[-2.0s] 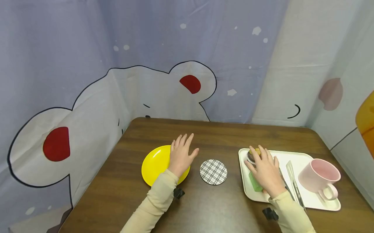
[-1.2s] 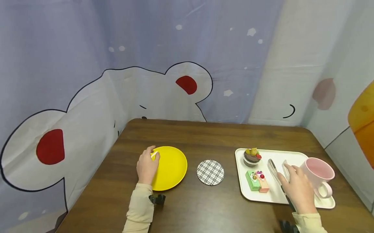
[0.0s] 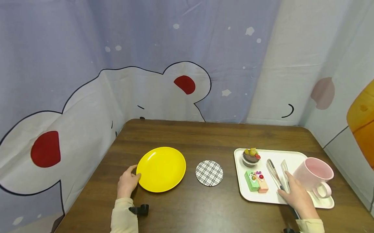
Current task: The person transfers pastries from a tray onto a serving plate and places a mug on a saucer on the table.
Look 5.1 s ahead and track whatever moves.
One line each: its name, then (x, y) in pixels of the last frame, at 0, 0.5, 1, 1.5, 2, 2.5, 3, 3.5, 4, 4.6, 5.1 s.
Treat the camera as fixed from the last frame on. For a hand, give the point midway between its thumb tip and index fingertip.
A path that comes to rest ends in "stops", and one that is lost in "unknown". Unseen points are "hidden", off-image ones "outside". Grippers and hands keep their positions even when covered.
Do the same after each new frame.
metal tongs: (283, 181) (283, 182) (282, 179) (285, 175) (289, 192) (286, 202) (283, 201) (282, 197) (279, 195) (285, 191) (275, 184)
pink cake slice: (261, 183) (261, 183) (261, 183) (261, 183) (261, 183) (261, 183) (262, 178) (262, 175) (262, 174) (268, 167) (256, 160)
green cake slice: (252, 181) (252, 181) (252, 181) (252, 181) (252, 181) (252, 181) (252, 181) (249, 177) (247, 175) stops
right hand: (279, 179) (282, 187) (284, 184) (287, 182) (292, 199) (289, 208) (286, 208) (286, 203) (282, 201) (290, 199) (278, 193)

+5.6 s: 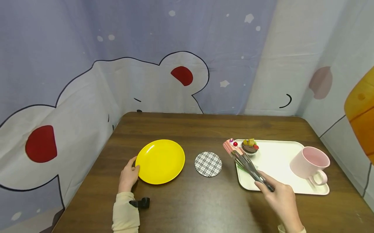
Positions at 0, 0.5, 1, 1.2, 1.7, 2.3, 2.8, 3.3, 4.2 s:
metal tongs: (252, 170) (224, 166) (196, 167) (187, 171) (184, 172) (183, 173) (184, 173) (190, 174) (237, 176)
pink cake slice: (233, 148) (203, 148) (177, 155) (168, 160) (166, 163) (165, 167) stops
right hand: (254, 176) (226, 171) (200, 172) (192, 174) (188, 175) (188, 176) (190, 176) (196, 178) (241, 182)

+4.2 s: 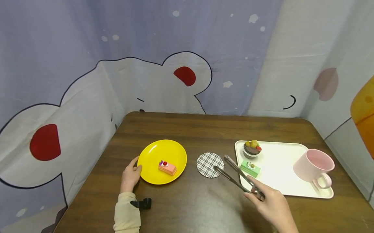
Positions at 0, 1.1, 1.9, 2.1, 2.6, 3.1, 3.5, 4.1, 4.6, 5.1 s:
metal tongs: (239, 178) (271, 180) (267, 182) (267, 182) (268, 182) (267, 179) (261, 177) (237, 168) (219, 161) (199, 157)
green cake slice: (250, 168) (250, 168) (250, 168) (250, 168) (250, 165) (249, 161) (242, 157) (219, 151) (201, 147) (183, 148)
right hand: (243, 184) (272, 187) (270, 188) (268, 189) (270, 187) (269, 185) (263, 182) (240, 174) (221, 165) (202, 163)

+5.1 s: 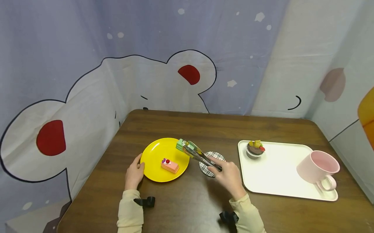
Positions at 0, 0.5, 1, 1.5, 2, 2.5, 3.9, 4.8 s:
metal tongs: (202, 156) (189, 158) (188, 160) (192, 160) (213, 152) (228, 156) (267, 166) (263, 166)
green cake slice: (186, 147) (174, 151) (175, 155) stops
right hand: (205, 162) (192, 161) (192, 163) (196, 164) (215, 164) (231, 162) (268, 169) (262, 167)

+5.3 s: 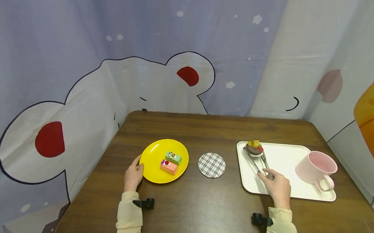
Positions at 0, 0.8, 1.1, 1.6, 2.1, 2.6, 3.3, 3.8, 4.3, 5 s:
metal tongs: (261, 166) (258, 164) (249, 162) (229, 160) (210, 162) (191, 161) (188, 148) (184, 155) stops
chocolate cupcake with fruit: (254, 149) (252, 145) (241, 143) (221, 143) (200, 146) (179, 146) (178, 137) (172, 145) (169, 147) (170, 148)
right hand: (259, 171) (255, 169) (245, 168) (228, 168) (210, 171) (192, 170) (190, 156) (185, 162) (182, 162) (186, 158)

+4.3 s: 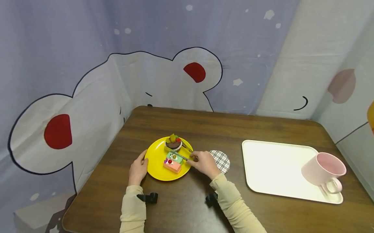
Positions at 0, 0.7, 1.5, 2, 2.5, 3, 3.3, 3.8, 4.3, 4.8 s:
metal tongs: (185, 153) (188, 153) (201, 155) (211, 155) (235, 160) (251, 163) (262, 165) (271, 169) (274, 170) (274, 170)
right hand: (186, 158) (190, 155) (204, 158) (212, 160) (234, 165) (251, 169) (261, 173) (269, 177) (274, 174) (275, 173)

